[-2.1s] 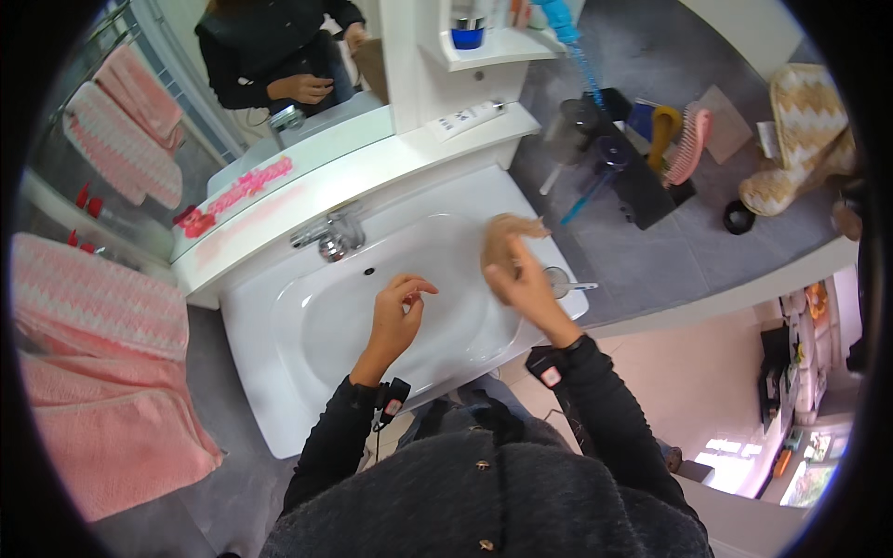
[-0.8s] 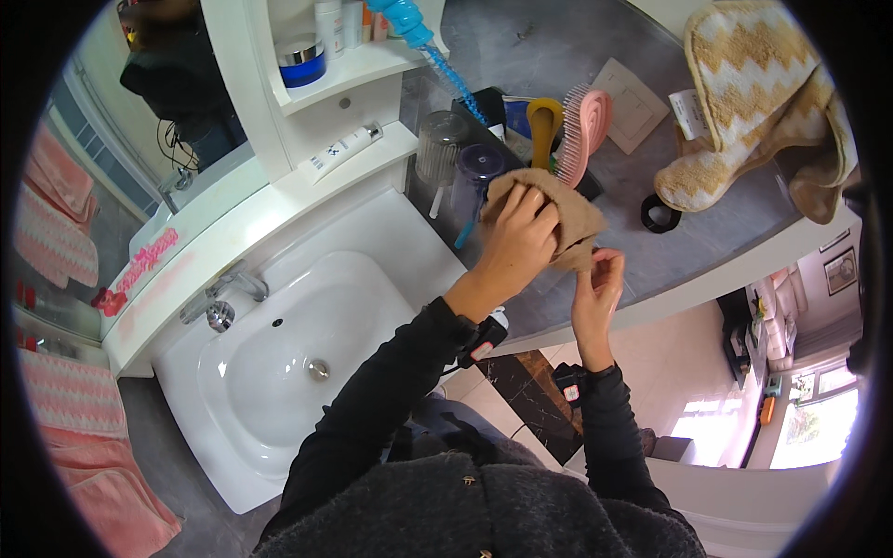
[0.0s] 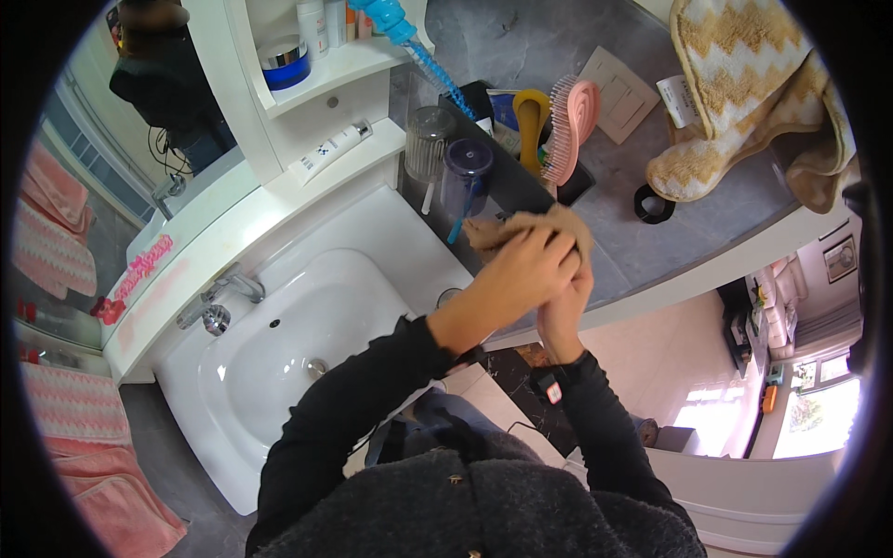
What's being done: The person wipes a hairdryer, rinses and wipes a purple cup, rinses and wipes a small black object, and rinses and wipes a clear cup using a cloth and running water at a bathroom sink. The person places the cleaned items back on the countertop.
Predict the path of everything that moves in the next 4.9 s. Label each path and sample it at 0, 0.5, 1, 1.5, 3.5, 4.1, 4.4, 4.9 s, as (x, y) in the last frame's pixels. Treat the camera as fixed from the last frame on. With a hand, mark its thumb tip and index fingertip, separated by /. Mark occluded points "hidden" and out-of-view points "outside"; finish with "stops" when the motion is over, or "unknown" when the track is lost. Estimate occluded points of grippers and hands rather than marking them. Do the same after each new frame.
brown cloth: (537, 229) (450, 255) (512, 246) (508, 269) (369, 360) (361, 365) (361, 370) (450, 376)
white and blue toothbrush: hidden hidden hidden hidden (475, 300) (503, 250) (501, 248) (498, 245)
left hand: (549, 275)/(560, 257) (450, 276)/(448, 244) (506, 219)/(507, 221) (500, 241)/(510, 238) (353, 345)/(366, 338) (345, 353)/(356, 345) (347, 360)/(357, 349) (437, 359)/(439, 346)
right hand: (554, 253)/(561, 228) (525, 271)/(524, 247) (523, 252)/(518, 230) (533, 240)/(525, 219) (490, 310)/(494, 301) (496, 274)/(488, 262) (495, 269)/(489, 257) (454, 381)/(448, 353)

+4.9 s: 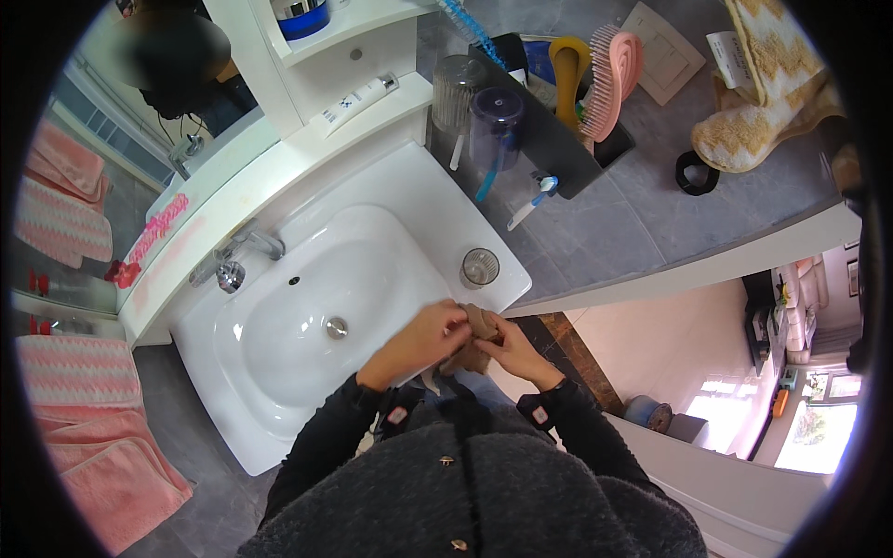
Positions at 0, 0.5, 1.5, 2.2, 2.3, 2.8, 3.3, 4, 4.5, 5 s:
brown cloth: (472, 340) (482, 347) (393, 270) (377, 245) (394, 238) (390, 232) (418, 238) (436, 308) (431, 313) (429, 314)
clear gray ribbed cup: (480, 268) (469, 263) (336, 276) (345, 274) (360, 266) (359, 266) (409, 270) (547, 181) stops
left hand: (459, 322)/(462, 309) (461, 282)/(461, 244) (365, 298)/(331, 255) (379, 323)/(329, 237) (362, 332)/(294, 230) (373, 278)/(328, 221) (430, 317)/(391, 227) (542, 213)/(560, 151) (527, 225)/(556, 170) (511, 144)/(494, 88)
right hand: (475, 347)/(471, 316) (489, 341)/(477, 318) (407, 275)/(402, 236) (393, 255)/(376, 233) (391, 253)/(398, 218) (417, 241)/(402, 215) (437, 257)/(417, 232) (456, 276)/(443, 280) (441, 282)/(432, 286) (447, 283)/(432, 284)

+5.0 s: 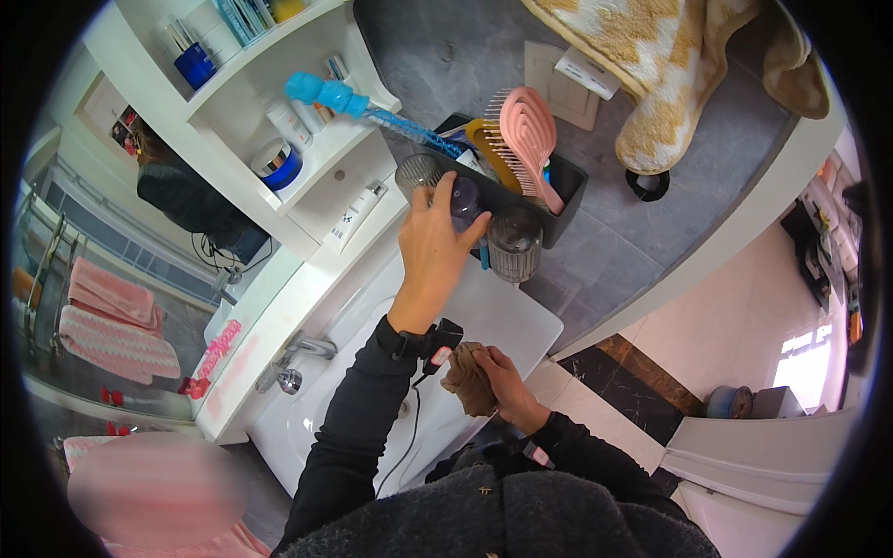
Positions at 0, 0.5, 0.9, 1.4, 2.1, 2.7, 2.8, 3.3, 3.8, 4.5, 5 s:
brown cloth: (469, 379) (456, 382) (432, 366) (407, 401) stops
purple cup: (462, 202) (389, 318) (368, 424) (376, 428) (361, 409) (334, 397) (337, 391) (344, 385) (358, 384) (356, 391) (349, 387)
blue toothbrush: (484, 254) (484, 254) (484, 254) (502, 233) (327, 331) (293, 319) (291, 315) (310, 316) (316, 314) (340, 328) (283, 303)
chrome faucet handle: (320, 345) (320, 345) (320, 345) (320, 345) (320, 345) (306, 354) (308, 352) (312, 343) (308, 345) (290, 347) (290, 347)
left hand: (485, 218)/(452, 174) (369, 324)/(357, 290) (348, 435)/(368, 425) (383, 446)/(373, 417) (377, 414)/(354, 397) (353, 396)/(325, 389) (354, 392)/(324, 383) (359, 387)/(335, 375) (373, 390)/(348, 374) (371, 396)/(350, 383) (363, 394)/(346, 379)
right hand: (477, 349)/(466, 353) (452, 367)/(450, 367) (433, 372)/(423, 359) (493, 253)/(521, 242) (336, 342)/(346, 351) (294, 330)/(317, 352) (296, 325)/(318, 348) (317, 334)/(321, 339) (314, 323)/(323, 336) (359, 334)/(361, 323) (313, 320)/(298, 304)

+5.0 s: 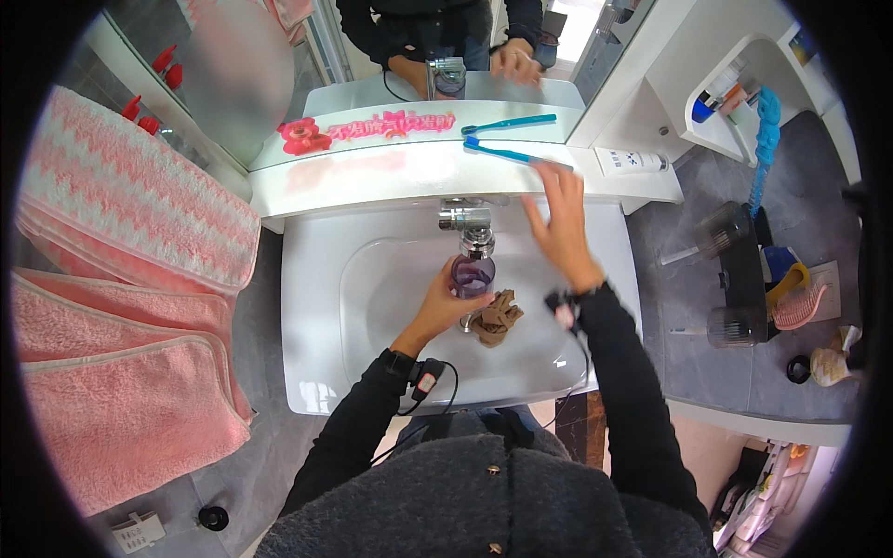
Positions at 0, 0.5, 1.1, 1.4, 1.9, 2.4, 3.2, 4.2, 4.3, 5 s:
purple cup: (472, 278) (494, 302) (490, 296) (487, 296) (493, 296) (495, 299) (495, 309) (479, 312) (483, 312) (475, 277)
left hand: (490, 300)/(478, 269) (495, 320)/(486, 279) (481, 307)/(480, 275) (484, 315)/(477, 278) (482, 321)/(482, 287) (484, 324)/(489, 290) (489, 331)/(484, 297) (473, 283)/(485, 288) (469, 286)/(485, 292) (462, 242)/(480, 250)
right hand: (529, 200)/(535, 174) (490, 290)/(502, 276) (495, 287)/(485, 296) (485, 311)/(489, 310) (484, 303)/(495, 313) (490, 298)/(489, 309) (509, 278)/(496, 288) (493, 290)/(479, 278) (478, 311)/(478, 285) (486, 186)/(485, 202)

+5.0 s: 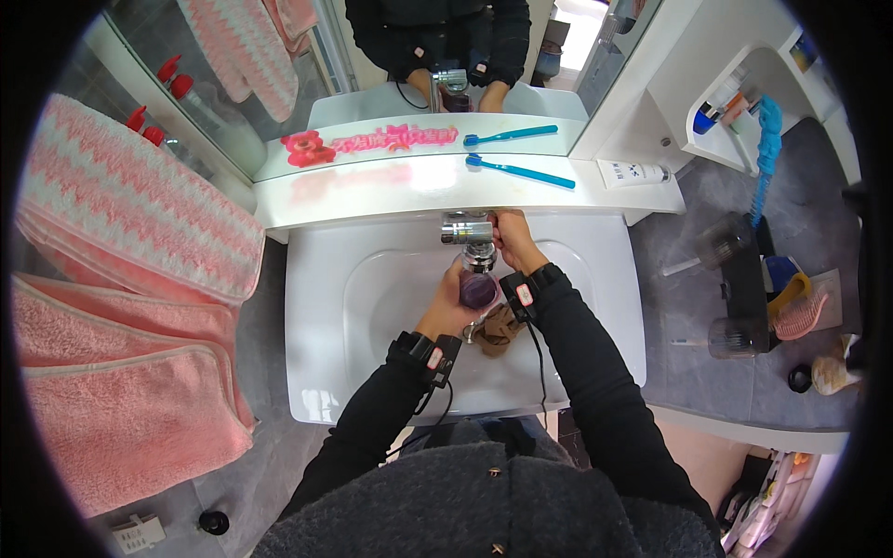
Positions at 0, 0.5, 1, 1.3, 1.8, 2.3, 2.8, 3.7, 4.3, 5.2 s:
purple cup: (477, 289) (477, 284) (465, 283) (473, 308) (467, 292) (470, 301) (477, 291) (462, 293) (484, 282) (492, 320)
left hand: (465, 254)/(482, 262) (456, 250)/(481, 259) (456, 263)/(474, 268) (462, 284)/(458, 284) (473, 290)/(456, 272) (479, 321)/(467, 288) (478, 299)/(468, 277) (469, 299)/(461, 272) (494, 307)/(474, 268) (496, 340)/(488, 297)
right hand: (489, 199)/(487, 214) (482, 207)/(480, 200) (470, 263)/(461, 254) (480, 275)/(463, 289) (482, 271)/(474, 277) (476, 286)/(476, 287) (480, 279)/(468, 289) (458, 276)/(462, 284) (505, 261)/(500, 244) (506, 289)/(492, 296)

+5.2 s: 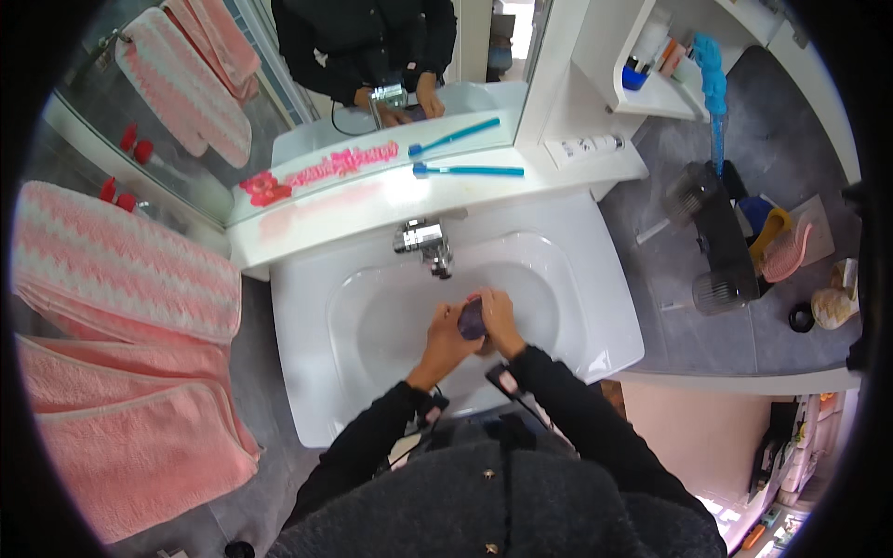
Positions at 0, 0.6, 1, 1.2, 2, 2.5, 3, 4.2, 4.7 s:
brown cloth: (484, 346) (484, 346) (484, 346) (484, 346) (484, 346) (484, 346) (484, 346) (484, 346) (480, 326)
purple cup: (473, 319) (487, 310) (499, 311) (497, 318) (495, 338) (479, 351) (438, 364) (299, 204) (299, 204)
left hand: (481, 338)/(465, 298) (490, 335)/(480, 290) (503, 340)/(494, 291) (503, 345)/(495, 294) (491, 322)/(505, 323) (480, 335)/(487, 322) (439, 385)/(430, 348) (373, 277)/(366, 266) (549, 491)/(567, 474)
right hand: (480, 287)/(469, 296) (502, 291)/(485, 292) (500, 298)/(477, 295) (499, 303)/(480, 299) (485, 323)/(474, 322) (480, 330)/(465, 330) (467, 335)/(454, 330) (505, 319)/(511, 314) (494, 331)/(493, 318)

